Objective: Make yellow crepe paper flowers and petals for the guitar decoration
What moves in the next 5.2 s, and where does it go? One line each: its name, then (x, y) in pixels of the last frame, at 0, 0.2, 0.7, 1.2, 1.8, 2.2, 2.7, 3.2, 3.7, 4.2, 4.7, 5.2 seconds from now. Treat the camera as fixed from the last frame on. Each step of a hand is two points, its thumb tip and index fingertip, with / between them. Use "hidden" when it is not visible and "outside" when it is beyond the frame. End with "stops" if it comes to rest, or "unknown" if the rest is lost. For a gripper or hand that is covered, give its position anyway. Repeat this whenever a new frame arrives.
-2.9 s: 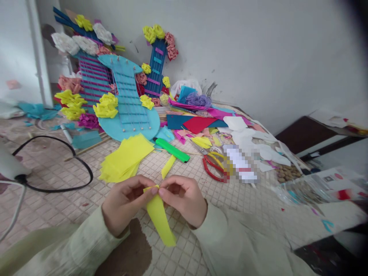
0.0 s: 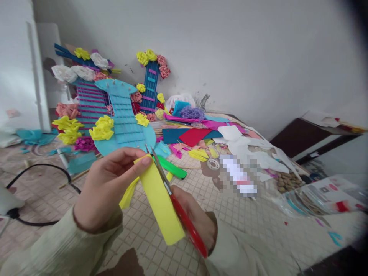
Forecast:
yellow crepe paper strip: (160, 201) (160, 200) (162, 202) (162, 203) (162, 203) (162, 203) (161, 205) (165, 212) (173, 202) (162, 214) (150, 230) (152, 245)
scissors with red and yellow handles: (175, 204) (175, 203) (176, 202) (175, 202) (175, 202) (174, 201) (194, 168) (203, 171) (209, 175) stops
left hand: (152, 161)/(149, 159) (152, 161)/(148, 159) (154, 162)/(148, 157) (155, 164)/(150, 159) (154, 163)/(149, 159) (154, 163)/(150, 158) (156, 165)/(151, 159) (167, 177)/(163, 170) (177, 186)/(172, 177) (167, 193)/(163, 189) unknown
right hand: (160, 212)/(159, 206) (159, 220)/(162, 208) (174, 200)/(164, 206) (173, 201)/(165, 210) (160, 215)/(169, 210) (158, 215)/(170, 212) (187, 171)/(194, 172) (193, 170)/(194, 162) (168, 195)/(174, 193) (163, 191)/(167, 191) (158, 196)/(163, 195) (163, 206)/(161, 206)

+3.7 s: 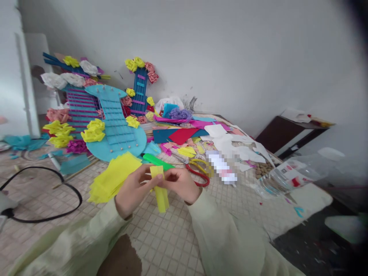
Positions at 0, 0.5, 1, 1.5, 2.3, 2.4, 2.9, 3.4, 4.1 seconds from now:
yellow crepe paper strip: (160, 190) (151, 200) (140, 215) (143, 227) (140, 226) (140, 229) stops
left hand: (163, 176)/(160, 170) (154, 182)/(152, 181) unknown
right hand: (155, 184)/(162, 184) (151, 181)/(156, 182) (148, 186)/(152, 186) (152, 195)/(151, 195) (146, 197)/(147, 194) (146, 197)/(147, 198) stops

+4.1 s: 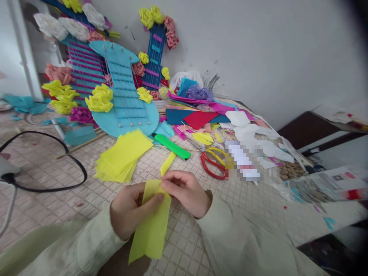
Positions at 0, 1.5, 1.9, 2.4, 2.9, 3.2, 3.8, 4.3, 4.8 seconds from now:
yellow crepe paper strip: (152, 222) (149, 212) (159, 223) stops
left hand: (168, 195)/(161, 203) (162, 187)/(155, 200) (154, 186)/(152, 191) (152, 188)/(157, 186) (149, 199)/(162, 195) stops
right hand: (160, 185)/(161, 186) (161, 185)/(162, 191) (166, 193)/(168, 197) (165, 189)/(164, 192) (166, 190)/(164, 194) (165, 189)/(163, 194) (165, 190)/(163, 192) stops

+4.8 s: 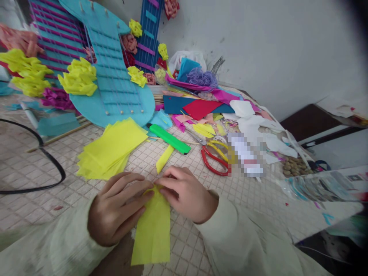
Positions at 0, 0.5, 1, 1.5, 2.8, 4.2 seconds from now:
yellow crepe paper strip: (153, 227) (153, 226) (153, 226) (153, 227) (153, 225) (144, 223)
left hand: (141, 201)/(157, 196) (144, 204)/(155, 202) (143, 203)/(154, 199) (135, 199)/(144, 184) (140, 200)/(146, 186) (142, 200)/(134, 209)
right hand: (162, 188)/(155, 189) (162, 189)/(154, 185) (165, 182)/(156, 169) (190, 192)/(163, 151) (170, 175)/(164, 171) (150, 214)/(149, 198)

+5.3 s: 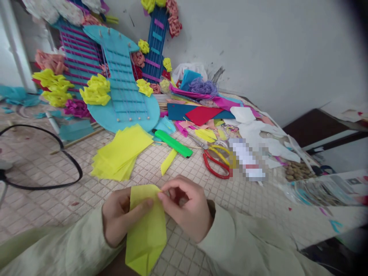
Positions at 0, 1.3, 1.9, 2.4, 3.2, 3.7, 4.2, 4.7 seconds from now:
left hand: (158, 200)/(156, 207) (163, 204)/(159, 211) (162, 207)/(161, 212) (162, 206)/(159, 214) (158, 202)/(154, 216) (159, 204)/(154, 217) (158, 202)/(151, 216) (158, 199)/(157, 208)
right hand: (162, 195)/(161, 195) (153, 201)/(158, 198) (156, 196)/(158, 197) (155, 198)/(157, 199) (154, 200)/(157, 199) (157, 197)/(158, 197) (155, 202)/(156, 199) (158, 202)/(156, 200)

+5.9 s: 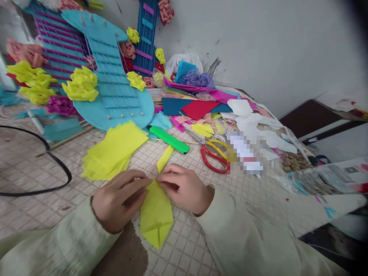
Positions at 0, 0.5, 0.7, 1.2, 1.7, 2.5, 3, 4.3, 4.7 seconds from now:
left hand: (144, 189)/(152, 182) (142, 198)/(154, 190) (141, 200)/(154, 190) (141, 202)/(155, 190) (141, 202)/(154, 192) (138, 203)/(154, 190) (139, 208)/(154, 198) (143, 201)/(154, 191) (142, 201)/(157, 186)
right hand: (162, 183)/(154, 185) (159, 184)/(154, 186) (159, 184)/(154, 186) (160, 183)/(153, 184) (159, 184)/(155, 185) (161, 185)/(152, 188) (161, 185)/(152, 187) (161, 185)/(153, 176) (161, 187)/(157, 183)

